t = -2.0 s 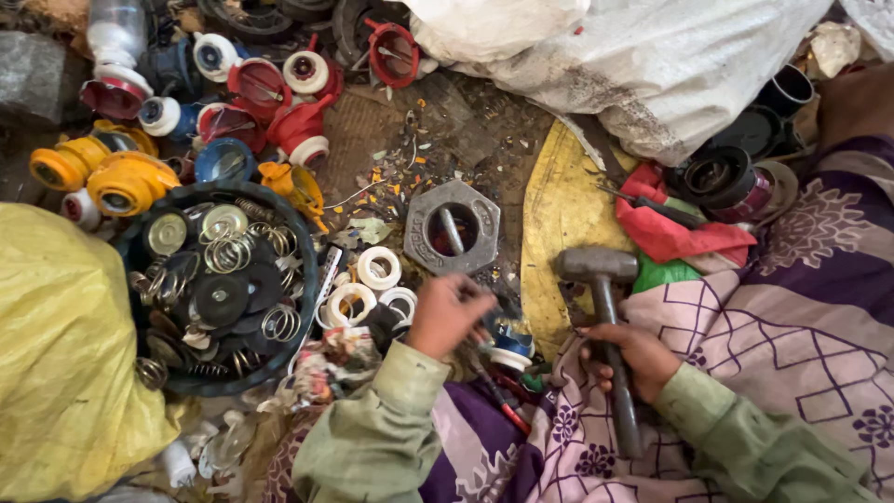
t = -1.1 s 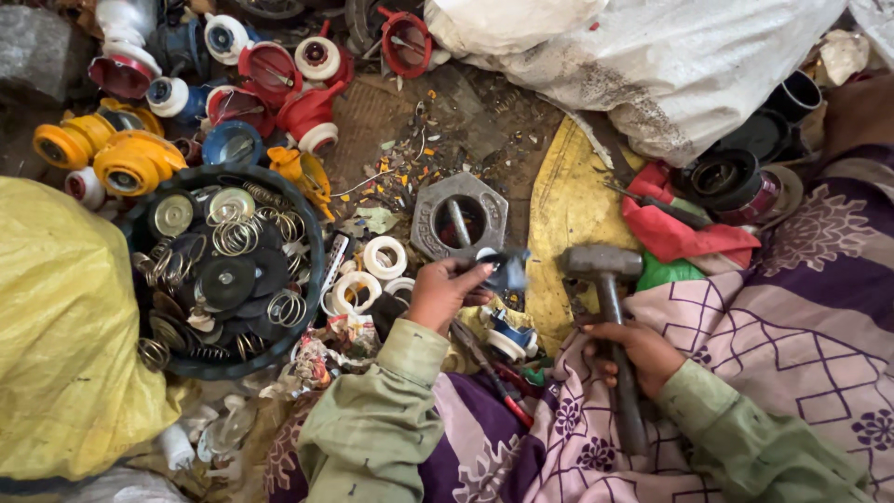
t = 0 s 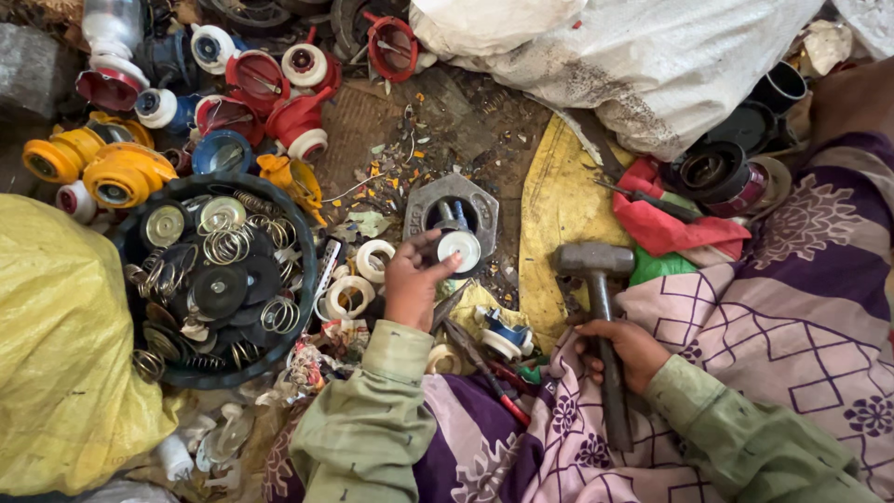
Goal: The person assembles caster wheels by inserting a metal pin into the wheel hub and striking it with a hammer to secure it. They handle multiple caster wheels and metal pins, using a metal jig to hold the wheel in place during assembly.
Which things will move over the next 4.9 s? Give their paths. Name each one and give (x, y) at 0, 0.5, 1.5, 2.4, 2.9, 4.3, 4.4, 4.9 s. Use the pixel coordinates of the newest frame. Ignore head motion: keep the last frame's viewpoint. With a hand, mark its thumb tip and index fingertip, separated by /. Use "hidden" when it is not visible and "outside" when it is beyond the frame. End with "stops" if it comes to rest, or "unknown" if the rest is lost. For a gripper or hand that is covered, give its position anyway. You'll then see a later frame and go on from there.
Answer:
broken blue plastic housing: (450, 233) (473, 266) (465, 267) (558, 331) (562, 320) (572, 372) (584, 334) (570, 356)
silver disc with black rubber rim: (458, 251) (480, 261) (469, 259) (551, 316) (542, 343) (341, 244) (357, 233) (207, 265)
left hand: (456, 259)/(438, 234) (474, 260)/(466, 244) (477, 276)/(473, 247) (549, 318)/(544, 309) (575, 360)/(536, 299) (356, 221)/(352, 241) (371, 223)/(362, 238) (147, 272)/(101, 277)
right hand: (586, 330)/(572, 325) (585, 329)/(574, 326) (587, 329)/(574, 326) (573, 326)/(549, 296) (549, 367)/(569, 291) (554, 397)/(572, 352) (578, 364)/(600, 324) (570, 375)/(575, 329)

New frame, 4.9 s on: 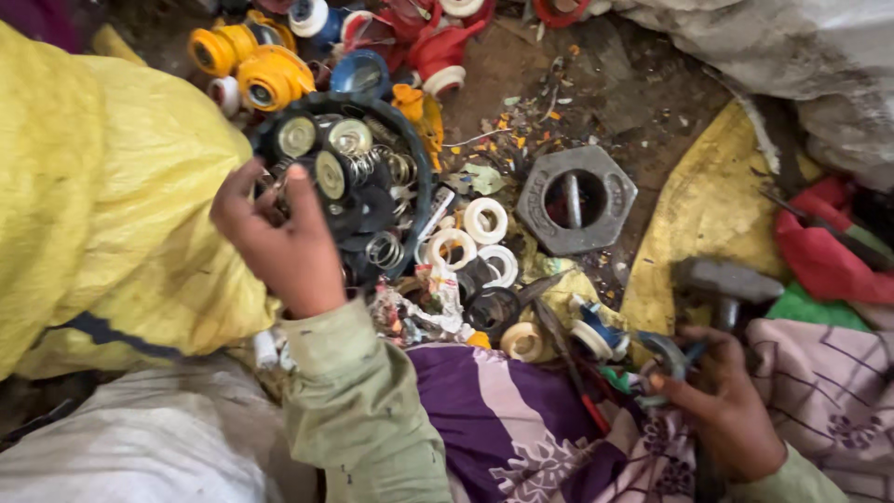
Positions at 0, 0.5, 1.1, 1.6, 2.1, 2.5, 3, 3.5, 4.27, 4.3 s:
hammer: (724, 321) (724, 321) (704, 330) (702, 310) (700, 311) (706, 320) (692, 325) (697, 321) stops
broken blue plastic housing: (665, 361) (656, 347) (588, 253) hidden hidden hidden hidden hidden hidden hidden
blue fitting with white wheel-like ring: (599, 334) (599, 334) (599, 334) (599, 334) (599, 334) (599, 334) (591, 329) (631, 292) (560, 219) (564, 218)
left hand: (293, 166)/(254, 162) (643, 411)/(678, 292) (621, 290)/(602, 201) outside (213, 373)/(188, 365) (550, 263)/(536, 262) (607, 347)/(574, 316) (643, 332)/(626, 263) (589, 237)/(553, 203) (596, 239)/(560, 203)
right hand: (661, 379)/(679, 334) (764, 333)/(688, 294) (685, 355)/(728, 354) (674, 308)/(709, 312) (670, 305)/(700, 299) (680, 322)/(723, 326) (662, 321)/(711, 323) stops

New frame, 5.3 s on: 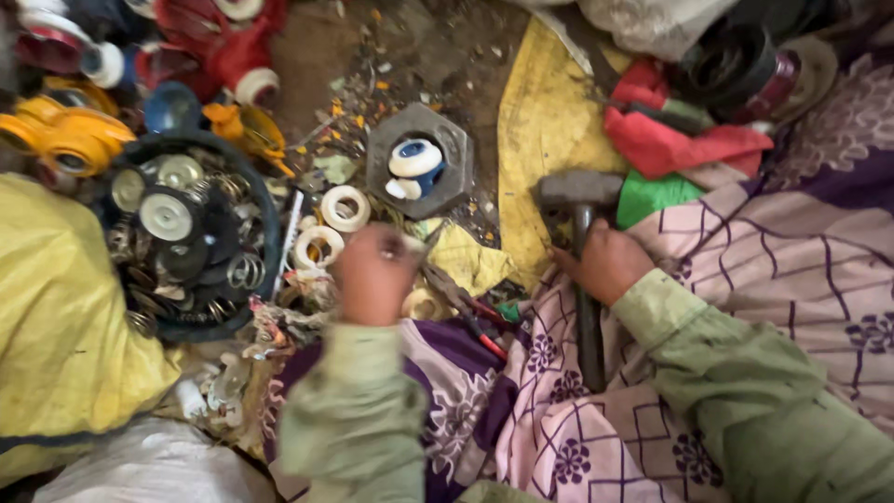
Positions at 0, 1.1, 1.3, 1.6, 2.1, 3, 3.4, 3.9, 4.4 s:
hammer: (585, 247) (586, 247) (588, 247) (589, 242) (581, 241) (567, 244) (562, 249) (565, 228) (551, 212)
blue fitting with white wheel-like ring: (415, 165) (415, 165) (415, 164) (411, 164) (419, 156) (427, 133) (432, 166) hidden hidden
left hand: (414, 253)/(397, 244) (381, 184)/(374, 189) (389, 183)/(391, 200) (405, 183)/(400, 200) (417, 180)/(417, 188) (409, 166)/(425, 178) (434, 202)/(442, 207) (441, 182)/(448, 185) (429, 191)/(437, 193)
right hand: (558, 253)/(603, 238) (556, 255)/(604, 241) (555, 255)/(603, 242) (556, 253)/(605, 237) (574, 240)/(585, 236) (550, 236)/(548, 248) (552, 237)/(542, 246) (564, 229)/(562, 236) (556, 234)/(554, 235)

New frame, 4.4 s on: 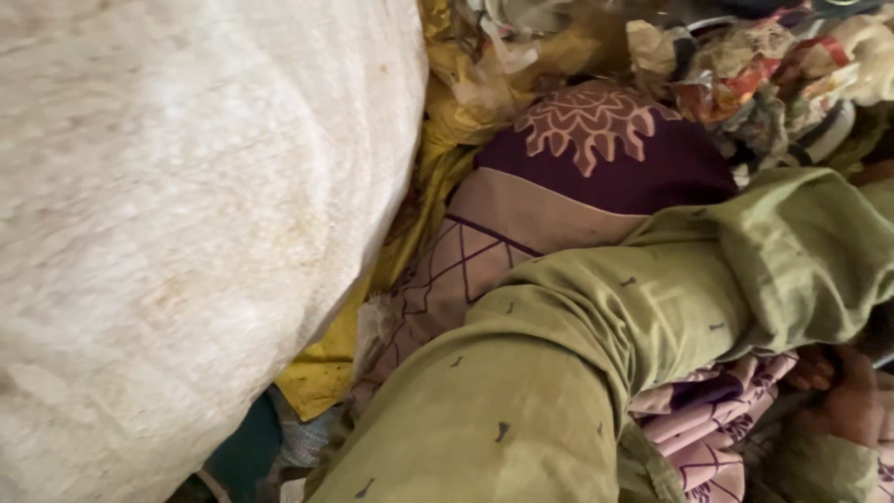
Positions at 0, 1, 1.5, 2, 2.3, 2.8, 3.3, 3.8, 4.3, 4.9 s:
left hand: (850, 192)/(838, 198) (863, 233)/(835, 226) (881, 238)/(835, 245) (870, 243)/(830, 244) (846, 238)/(820, 231) (864, 240)/(820, 249) (849, 231)/(811, 230) outside outside outside
right hand: (823, 358)/(817, 354) outside outside outside outside outside outside (864, 325)/outside outside outside

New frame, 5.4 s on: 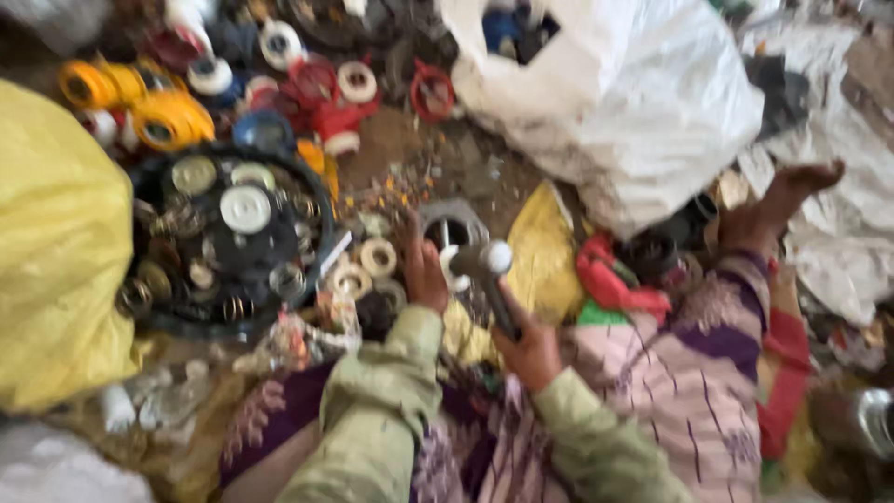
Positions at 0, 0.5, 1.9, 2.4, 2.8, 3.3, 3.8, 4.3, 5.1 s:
hammer: (490, 282) (762, 338) (769, 279) (498, 281) (773, 309) (504, 273) (676, 282) (561, 287) (591, 364)
left hand: (429, 244)/(413, 216) (435, 250)/(416, 216) (434, 250)/(409, 216) (439, 253)/(413, 213) (438, 250)/(416, 214) (440, 248)/(416, 212) (437, 249)/(414, 212) (437, 246)/(414, 212) (354, 304)/(420, 174)
right hand: (494, 336)/(506, 292) (651, 308)/(660, 321) (692, 311)/(702, 306) (496, 324)/(513, 282) (726, 325)/(715, 324) (505, 317)/(517, 275) (576, 295)/(608, 261) (553, 321)/(573, 279) (570, 364)/(577, 372)

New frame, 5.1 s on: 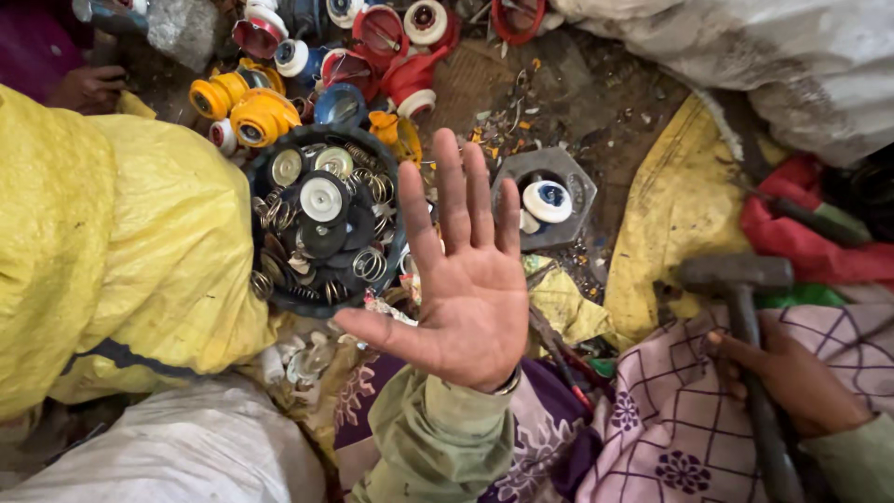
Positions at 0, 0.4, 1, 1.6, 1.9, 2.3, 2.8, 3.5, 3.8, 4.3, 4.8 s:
blue fitting with white wheel-like ring: (546, 203) (546, 203) (569, 221) (589, 222) (562, 198) (549, 207) (551, 210) (541, 222) stops
left hand: (331, 324)/(401, 160) (564, 211)/(515, 155) (554, 243)/(569, 204) (568, 240)/(588, 203) (546, 203)/(546, 181) (535, 201)/(529, 164) (529, 207)/(530, 188) (554, 258)/(541, 189) (548, 257)/(547, 195) (550, 255)/(546, 188) (603, 279)/(607, 265)
right hand: (712, 340)/(725, 351) (704, 341)/(718, 343) (705, 339)/(722, 334) (700, 335)/(722, 334) (706, 336)/(719, 332) (705, 337)/(721, 335) (707, 340)/(718, 339) (701, 337)/(712, 332) (699, 335)/(715, 333) (698, 335)/(716, 337) (697, 337)/(710, 331)

